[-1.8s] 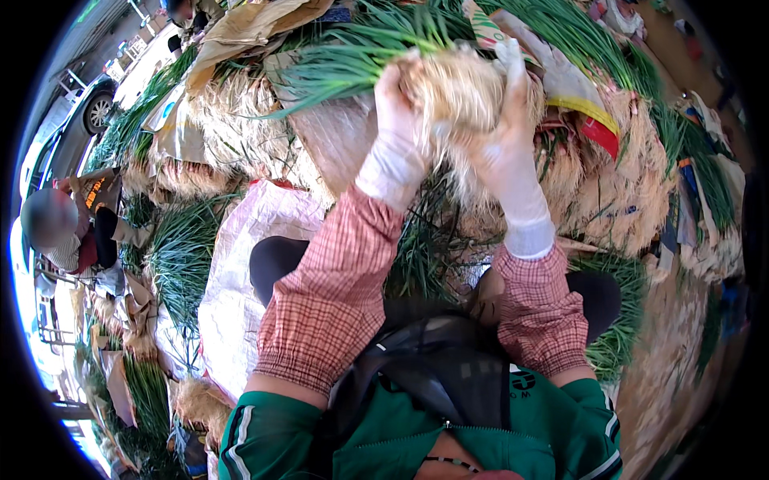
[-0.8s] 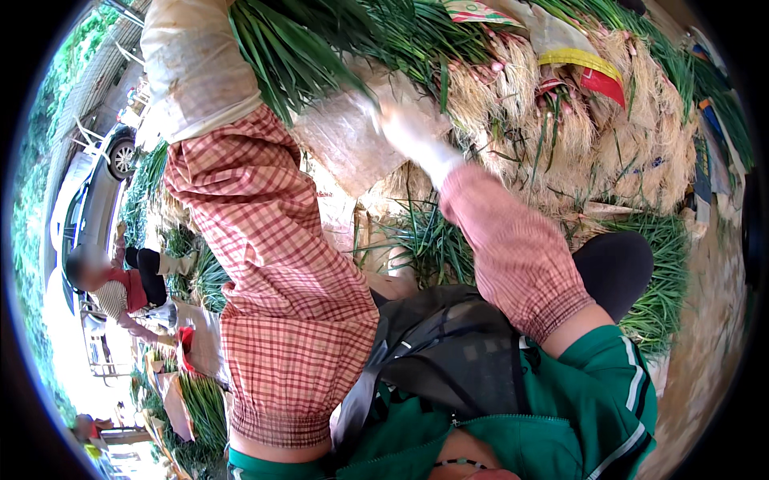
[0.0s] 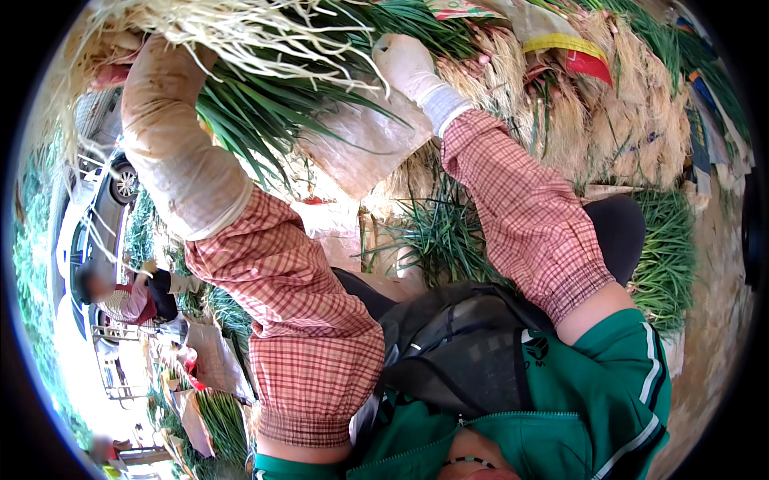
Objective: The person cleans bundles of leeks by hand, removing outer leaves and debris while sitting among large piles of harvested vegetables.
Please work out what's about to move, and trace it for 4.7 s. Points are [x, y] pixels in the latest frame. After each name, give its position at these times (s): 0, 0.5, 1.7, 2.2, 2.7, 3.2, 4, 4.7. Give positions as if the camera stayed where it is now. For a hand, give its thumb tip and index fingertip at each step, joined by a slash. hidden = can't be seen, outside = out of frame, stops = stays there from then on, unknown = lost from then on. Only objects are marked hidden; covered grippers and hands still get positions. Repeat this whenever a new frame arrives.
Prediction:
large bundle of leeks: [228, 60] [190, 101] [309, 313] [317, 309] [321, 302] [323, 290] [281, 246] [281, 246]
left hand: [144, 131]/[151, 109] [130, 158]/[134, 137] [330, 319]/[330, 310] [340, 318]/[339, 307] [344, 307]/[343, 302] [356, 302]/[352, 300] [280, 189]/[287, 184] [380, 145]/[381, 136]
right hand: [376, 54]/[379, 56] [420, 140]/[416, 133] [505, 243]/[505, 243] [525, 254]/[526, 254] [533, 255]/[535, 255] [520, 254]/[523, 254] [486, 143]/[479, 123] [618, 16]/[623, 22]

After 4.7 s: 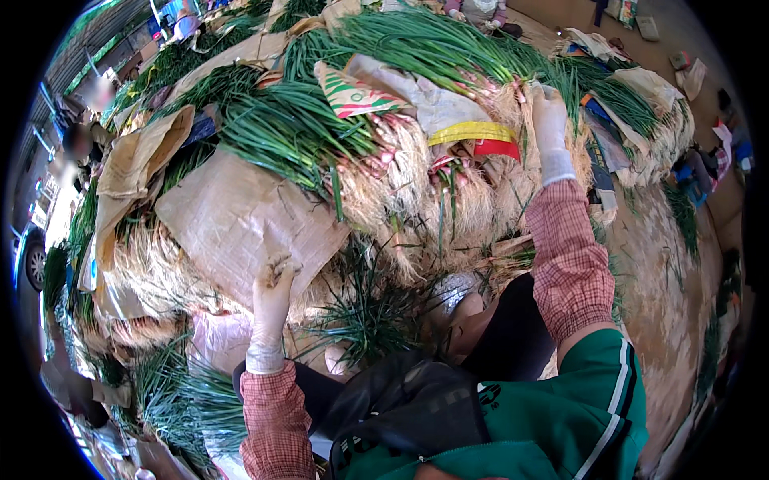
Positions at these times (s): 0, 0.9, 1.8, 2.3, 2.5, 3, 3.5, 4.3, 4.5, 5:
handful of leeks: [463, 58] [462, 59] [478, 50] [479, 58] [476, 53] [444, 65] [450, 75] [420, 68] [357, 93] [333, 132]
left hand: [289, 266]/[289, 253] [320, 271]/[319, 258] [343, 261]/[345, 250] [456, 164]/[470, 135] [503, 132]/[506, 117] [462, 82]/[455, 89] [449, 92]/[449, 92] [403, 72]/[412, 75] [358, 119]/[371, 124] [331, 141]/[315, 144]
right hand: [531, 85]/[534, 89] [519, 91]/[527, 87] [528, 68]/[530, 61] [510, 87]/[513, 88] [509, 76]/[512, 78] [449, 112]/[451, 110] [538, 81]/[542, 83] [407, 79]/[412, 82] [373, 121]/[377, 117] [496, 61]/[494, 59]

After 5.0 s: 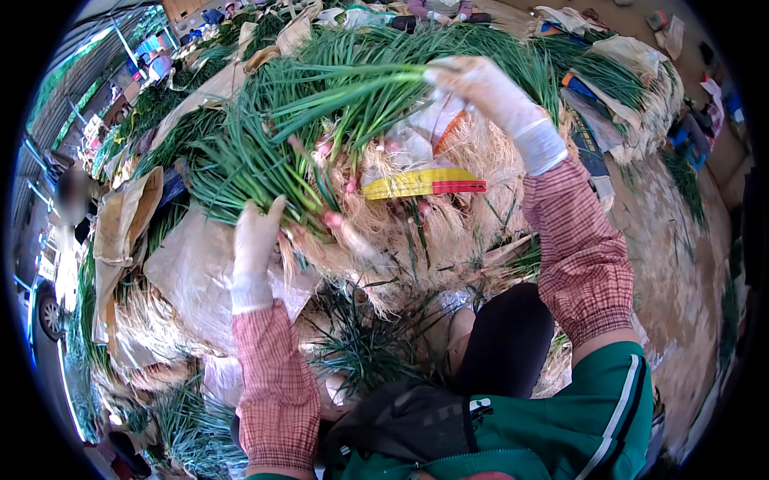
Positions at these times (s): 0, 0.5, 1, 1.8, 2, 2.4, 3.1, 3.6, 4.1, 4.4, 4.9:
handful of leeks: [276, 186] [230, 183] stops
handful of leeks: [379, 86] [450, 55] [409, 56] [396, 75] [360, 75] [388, 79] [284, 116] [268, 151] stops
single long leek: hidden hidden hidden hidden hidden hidden [267, 91] [392, 5] [439, 56] [414, 74] [414, 74]
left hand: [278, 194]/[266, 197] [360, 129]/[364, 104] [326, 94]/[334, 93] [378, 91]/[384, 93] [357, 82]/[367, 79] [389, 86]/[394, 87] [268, 131]/[273, 129] [244, 200]/[246, 188] [263, 292]/[262, 270] [256, 300]/[249, 278] [275, 191]/[277, 192]
right hand: [429, 72]/[434, 67] [485, 73]/[495, 72] [422, 71]/[430, 83] [519, 110]/[522, 107] [484, 81]/[489, 86] [457, 72]/[470, 78] [294, 120]/[298, 124] [437, 37]/[437, 35] [471, 94]/[471, 77] [457, 98]/[467, 81] [358, 212]/[335, 201]

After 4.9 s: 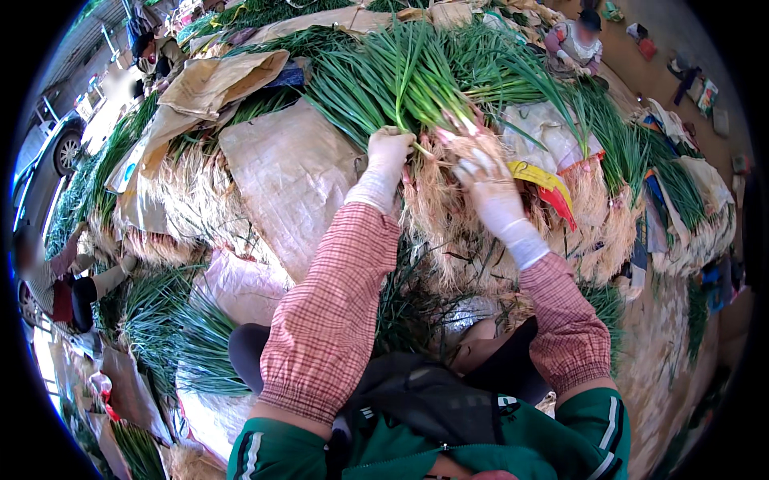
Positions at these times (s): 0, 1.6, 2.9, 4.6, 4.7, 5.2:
small bunch of leeks: [400, 108] [373, 191] [356, 195] [377, 209] [378, 210] [392, 247]
single leek: hidden hidden hidden [453, 161] [450, 185] [421, 241]
left hand: [414, 130]/[412, 132] [394, 232]/[410, 230] [398, 218]/[418, 211] [405, 238]/[418, 233] [410, 240]/[426, 235] [414, 274]/[428, 277]
right hand: [477, 187]/[462, 168] [413, 239]/[413, 234] [461, 174]/[474, 168] [471, 192]/[483, 197] [469, 214]/[482, 219] [438, 224]/[422, 228]

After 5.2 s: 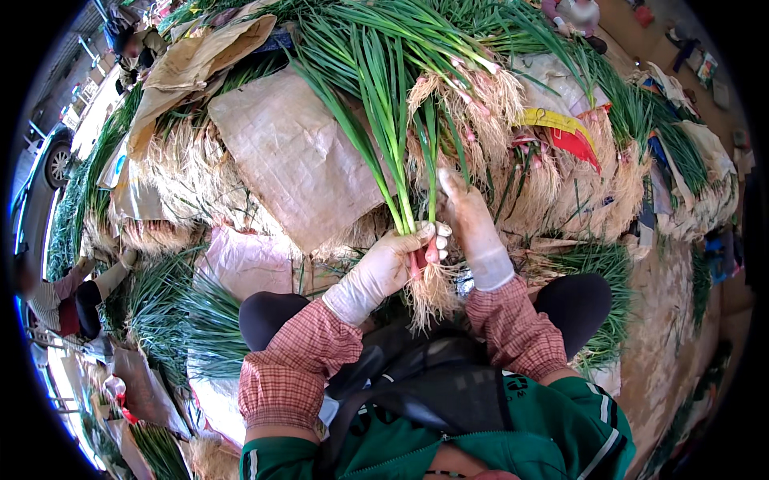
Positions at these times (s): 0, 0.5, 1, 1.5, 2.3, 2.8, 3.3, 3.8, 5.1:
small bunch of leeks: [402, 198] [465, 179] [524, 208] [665, 158] [585, 77] [562, 64] hidden hidden hidden
small bunch of leeks: hidden hidden hidden hidden [390, 75] [374, 87] [381, 90] [333, 141] [345, 172]
left hand: [428, 227]/[442, 231] [468, 273]/[483, 268] [516, 239]/[535, 219] [703, 224]/[712, 218] [408, 146]/[411, 132] [357, 161]/[361, 146] [359, 164]/[363, 154] [366, 179]/[375, 187] [359, 197]/[368, 192]
right hand: [449, 173]/[430, 179] [480, 224]/[474, 221] [569, 264]/[568, 241] [702, 259]/[708, 237] [591, 68]/[600, 69] [375, 130]/[383, 133] [374, 137]/[387, 142] [381, 152]/[373, 156] [417, 137]/[410, 145]

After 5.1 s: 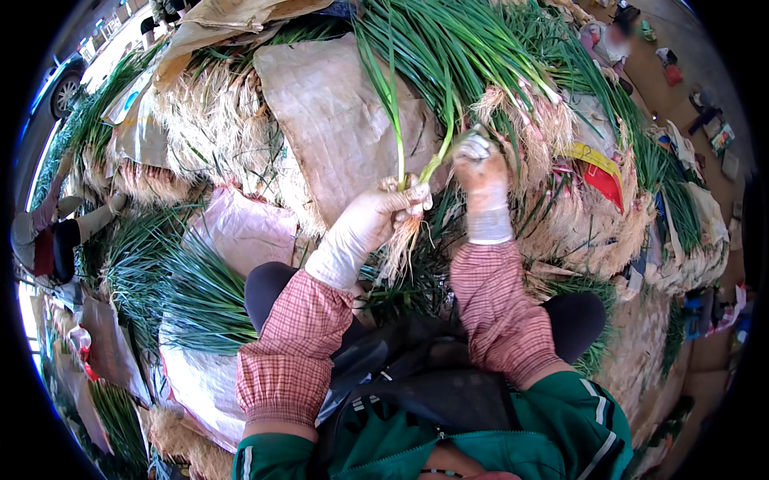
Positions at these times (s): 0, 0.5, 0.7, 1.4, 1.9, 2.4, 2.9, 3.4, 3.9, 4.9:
small bunch of leeks: [405, 156] [400, 147] [393, 145] [387, 150] [387, 149] [399, 150] [366, 148] [340, 137] [343, 153] [346, 182]
single leek: hidden hidden hidden [455, 91] [460, 94] [431, 138] hidden hidden hidden hidden
loose clump of leeks: hidden hidden hidden hidden hidden [453, 85] [453, 85] [415, 111] stops
left hand: [414, 185]/[421, 182] [422, 169]/[434, 160] [421, 168]/[422, 177] [411, 171]/[425, 173] [418, 160]/[433, 150] [424, 181]/[424, 194] [391, 155]/[405, 170] [359, 145]/[376, 140] [383, 168]/[389, 156] [375, 218]/[372, 208]
right hand: [469, 141]/[463, 147] [455, 145]/[464, 146] [421, 193]/[421, 198] [443, 143]/[445, 145] [463, 119]/[472, 118] [428, 160]/[420, 160] [458, 187]/[457, 181] [454, 166]/[453, 149] [443, 133]/[443, 135] [387, 164]/[379, 170]

